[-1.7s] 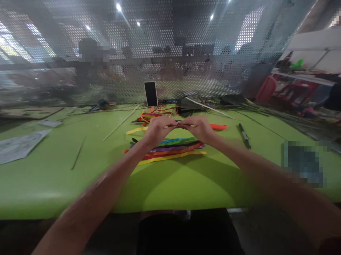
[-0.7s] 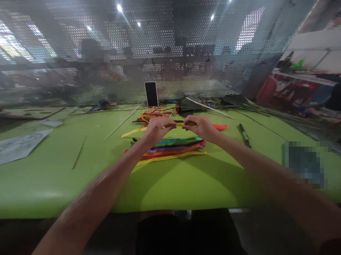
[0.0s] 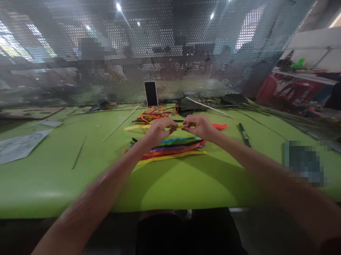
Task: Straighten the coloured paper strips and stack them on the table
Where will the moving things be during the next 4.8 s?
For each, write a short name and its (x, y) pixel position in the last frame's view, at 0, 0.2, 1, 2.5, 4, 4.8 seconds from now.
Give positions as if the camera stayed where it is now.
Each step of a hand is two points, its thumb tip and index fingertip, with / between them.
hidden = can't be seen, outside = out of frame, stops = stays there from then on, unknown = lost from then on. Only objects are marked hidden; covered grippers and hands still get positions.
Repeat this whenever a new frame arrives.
left hand: (177, 128)/(178, 128) (179, 128)/(178, 129) (178, 127)/(178, 129) (176, 130)/(176, 130) (174, 133)/(171, 133) (173, 133)/(171, 134)
right hand: (182, 128)/(186, 130) (182, 128)/(188, 132) (181, 127)/(185, 130) (184, 127)/(183, 128) (189, 127)/(185, 128) (188, 126)/(185, 126)

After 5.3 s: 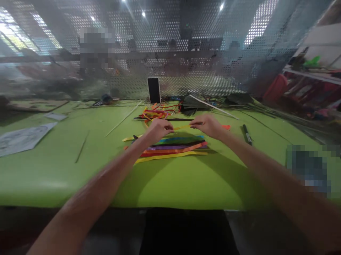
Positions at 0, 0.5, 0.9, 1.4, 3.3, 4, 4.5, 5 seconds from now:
yellow paper strip: (175, 129) (175, 130) (175, 129) (173, 123) (173, 131) (175, 134) (170, 135) (170, 135)
left hand: (176, 130)/(173, 131) (173, 132)/(177, 129) (174, 130)/(176, 128) (171, 125)/(172, 126) (174, 129)/(177, 127) (174, 132)/(175, 134) (152, 103)/(158, 102) (121, 113)/(124, 112)

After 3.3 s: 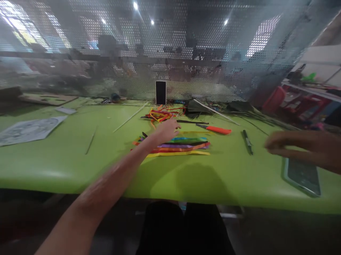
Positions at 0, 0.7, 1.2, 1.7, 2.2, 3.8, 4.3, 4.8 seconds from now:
left hand: (178, 130)/(181, 129) (178, 133)/(179, 135) (162, 104)/(167, 104) (130, 111)/(132, 111) (138, 120)/(140, 120) (138, 120)/(140, 121) (142, 118)/(145, 116) (147, 119)/(152, 115)

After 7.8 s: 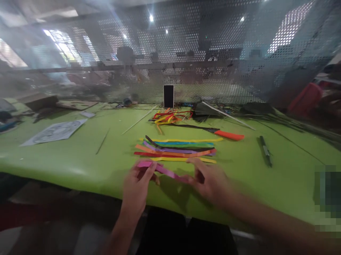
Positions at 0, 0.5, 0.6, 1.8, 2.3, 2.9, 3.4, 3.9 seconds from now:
pink paper strip: (166, 171) (170, 185) (171, 185) (170, 185) (170, 181) (178, 177) (180, 180) (182, 180)
left hand: (156, 161)/(154, 163) (155, 171)/(155, 183) (156, 172)/(155, 186) (140, 179)/(135, 189) (129, 178)/(123, 189) (133, 177)/(131, 173) (135, 171)/(138, 171) (141, 174)/(143, 174)
right hand: (186, 175)/(186, 167) (194, 181)/(199, 185) (195, 180)/(198, 184) (198, 181)/(210, 188) (212, 178)/(216, 188) (229, 180)/(221, 177) (225, 185)/(221, 185) (230, 180)/(226, 187)

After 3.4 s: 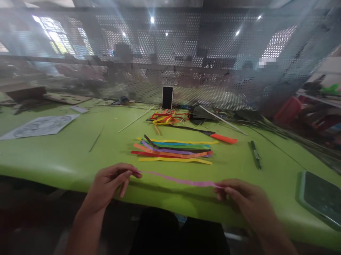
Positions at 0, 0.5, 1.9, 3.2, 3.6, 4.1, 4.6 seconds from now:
pink paper strip: (178, 181) (181, 180) (185, 191) (180, 181) (183, 179) (188, 188) (188, 184)
left hand: (133, 171)/(135, 171) (139, 174)/(141, 174) (150, 174)/(146, 175) (147, 169)/(151, 167) (150, 173)/(149, 169) (154, 180)/(161, 177) (159, 177)/(165, 169)
right hand: (222, 185)/(217, 185) (227, 181)/(222, 187) (224, 187)/(227, 188) (221, 185)/(213, 176) (221, 187)/(216, 175) (229, 181)/(224, 178) (225, 178)/(222, 180)

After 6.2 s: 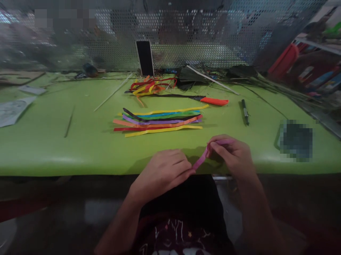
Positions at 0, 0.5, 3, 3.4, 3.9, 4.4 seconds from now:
pink paper strip: (198, 163) (192, 153) (215, 178) (188, 172) (189, 185) (203, 192)
left hand: (193, 172)/(188, 174) (176, 159)/(177, 162) (99, 205)/(92, 214) (156, 177)/(163, 166) (181, 165)/(189, 164) (189, 166)/(197, 163)
right hand: (211, 143)/(210, 149) (220, 141)/(220, 141) (217, 137)/(217, 138) (194, 140)/(195, 143) (189, 137)/(191, 139) (194, 145)/(195, 149)

